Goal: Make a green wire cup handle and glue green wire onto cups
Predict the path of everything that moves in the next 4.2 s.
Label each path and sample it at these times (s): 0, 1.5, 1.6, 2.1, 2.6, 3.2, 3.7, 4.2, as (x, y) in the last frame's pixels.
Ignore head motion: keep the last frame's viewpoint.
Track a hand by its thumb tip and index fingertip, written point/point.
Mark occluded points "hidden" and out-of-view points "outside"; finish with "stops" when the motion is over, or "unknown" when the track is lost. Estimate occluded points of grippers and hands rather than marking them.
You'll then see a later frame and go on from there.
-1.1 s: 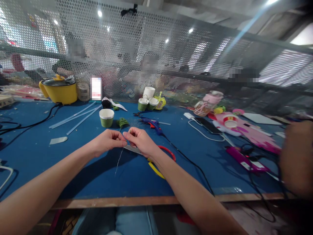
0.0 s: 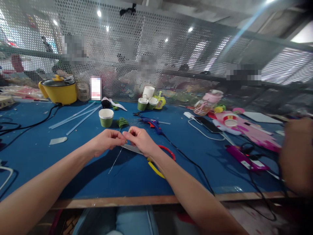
thin wire partly wrapped in green yarn: (120, 151) (119, 150) (119, 149) (120, 150) (121, 150) (119, 148) (122, 148) (116, 138)
left hand: (128, 141)/(123, 143) (126, 139)/(122, 142) (126, 139)/(122, 142) (129, 140)/(121, 144) (129, 142)/(124, 145) (129, 140)/(121, 144) (131, 140)/(122, 146) (123, 131)/(117, 136)
right hand: (122, 132)/(130, 139) (124, 131)/(128, 137) (123, 131)/(128, 137) (122, 134)/(126, 138) (122, 133)/(129, 139) (123, 133)/(129, 139) (124, 134)/(126, 138) (125, 146)/(126, 141)

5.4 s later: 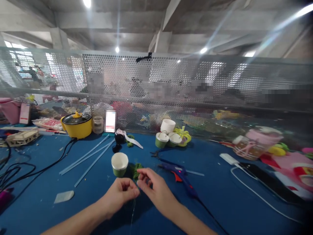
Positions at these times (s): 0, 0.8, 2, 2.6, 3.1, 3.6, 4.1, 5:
thin wire partly wrapped in green yarn: (134, 200) (137, 199) (136, 195) (135, 196) (139, 202) (141, 199) (139, 202) (138, 199)
left hand: (141, 189)/(134, 195) (147, 186)/(138, 190) (142, 183)/(136, 190) (144, 190)/(137, 193) (145, 195)/(137, 195) (146, 196)/(139, 198) (145, 195)/(138, 196) (143, 193)/(135, 195)
right hand: (137, 179)/(136, 173) (139, 178)/(140, 183) (139, 177)/(141, 183) (138, 179)/(144, 186) (138, 180)/(143, 188) (138, 182)/(140, 188) (136, 180)/(144, 188) (137, 180)/(144, 189)

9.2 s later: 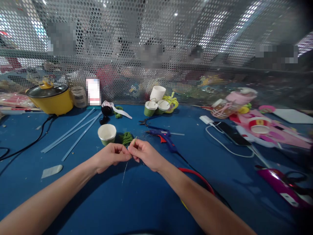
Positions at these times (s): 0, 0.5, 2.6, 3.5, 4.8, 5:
left hand: (134, 156)/(127, 159) (131, 154)/(124, 159) (131, 150)/(125, 154) (130, 152)/(125, 156) (133, 155)/(125, 158) (132, 155)/(126, 158)
right hand: (127, 147)/(131, 151) (127, 146)/(132, 152) (143, 137)/(131, 129) (127, 144)/(130, 149) (126, 146)/(130, 151) (126, 145)/(132, 151)

